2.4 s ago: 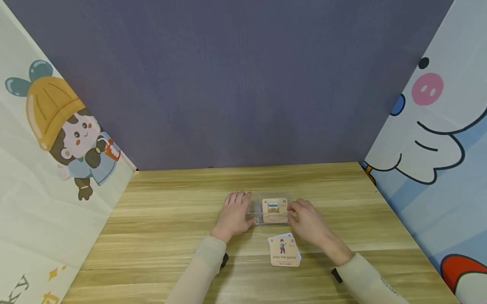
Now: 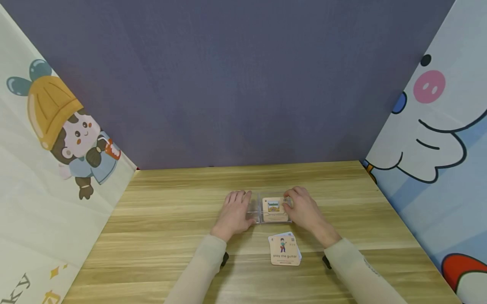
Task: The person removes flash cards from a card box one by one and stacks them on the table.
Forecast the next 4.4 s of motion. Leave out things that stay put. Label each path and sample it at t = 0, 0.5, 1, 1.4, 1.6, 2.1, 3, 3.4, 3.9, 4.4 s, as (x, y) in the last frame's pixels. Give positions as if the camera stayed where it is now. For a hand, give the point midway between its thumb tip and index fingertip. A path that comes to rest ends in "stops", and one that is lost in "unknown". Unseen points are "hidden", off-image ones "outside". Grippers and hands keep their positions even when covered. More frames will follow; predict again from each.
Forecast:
peach flash card with a classroom picture: (275, 209) (275, 209) (275, 209) (275, 209) (275, 208) (276, 206) (278, 202) (278, 201) stops
right hand: (286, 202) (283, 202) (283, 203) (284, 202) (284, 203) (285, 202) (287, 197) (288, 193) stops

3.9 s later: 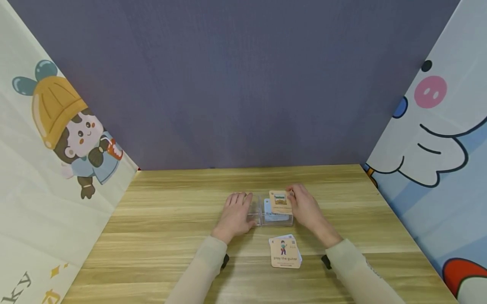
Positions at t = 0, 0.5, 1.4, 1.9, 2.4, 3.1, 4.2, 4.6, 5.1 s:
peach flash card with a classroom picture: (282, 203) (283, 205) (283, 210) (285, 213) (285, 217) (285, 223) (287, 234) (285, 237) (286, 241)
right hand: (290, 194) (292, 196) (293, 199) (294, 202) (294, 207) (294, 213) (295, 224) (293, 226) (294, 230)

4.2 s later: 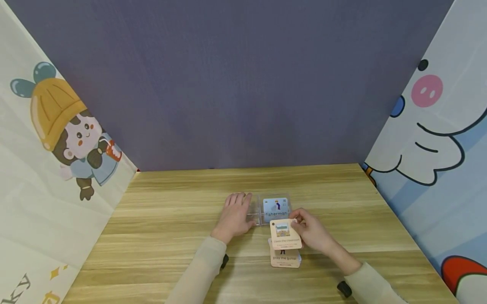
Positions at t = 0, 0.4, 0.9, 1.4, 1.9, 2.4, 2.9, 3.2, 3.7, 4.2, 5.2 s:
peach flash card with a classroom picture: (285, 234) (284, 237) (285, 241) (285, 245) (285, 248) stops
right hand: (294, 223) (292, 226) (293, 229) (292, 233) (291, 237) (291, 240) (292, 241) (292, 242) (293, 239) (295, 230) (291, 217)

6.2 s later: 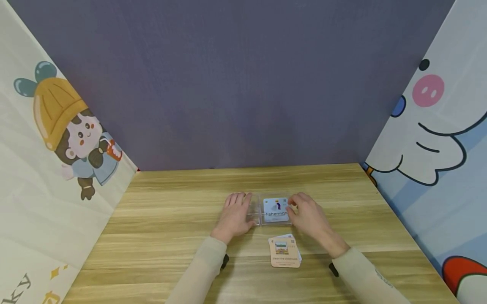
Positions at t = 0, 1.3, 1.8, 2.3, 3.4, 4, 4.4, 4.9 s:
right hand: (290, 208) (286, 202) (284, 202) (283, 205) (286, 203) (286, 200) (287, 197) (290, 193)

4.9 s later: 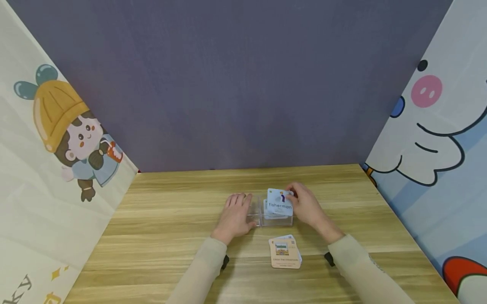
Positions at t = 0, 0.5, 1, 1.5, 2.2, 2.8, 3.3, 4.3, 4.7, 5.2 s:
blue fisherman flash card: (280, 203) (280, 204) (281, 205) (282, 207) (284, 210) (285, 217) (284, 222) (284, 235) (284, 240) (284, 243)
right hand: (289, 194) (289, 194) (290, 195) (292, 196) (293, 199) (294, 206) (292, 212) (291, 225) (291, 228) (290, 232)

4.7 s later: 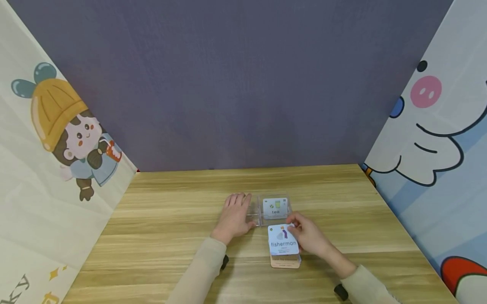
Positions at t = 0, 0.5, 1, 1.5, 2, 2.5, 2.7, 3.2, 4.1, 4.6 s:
blue fisherman flash card: (283, 240) (284, 243) (284, 249) stops
right hand: (290, 228) (290, 232) (289, 236) (289, 239) (289, 242) (290, 241) (291, 237) (291, 231) (292, 217) (290, 209)

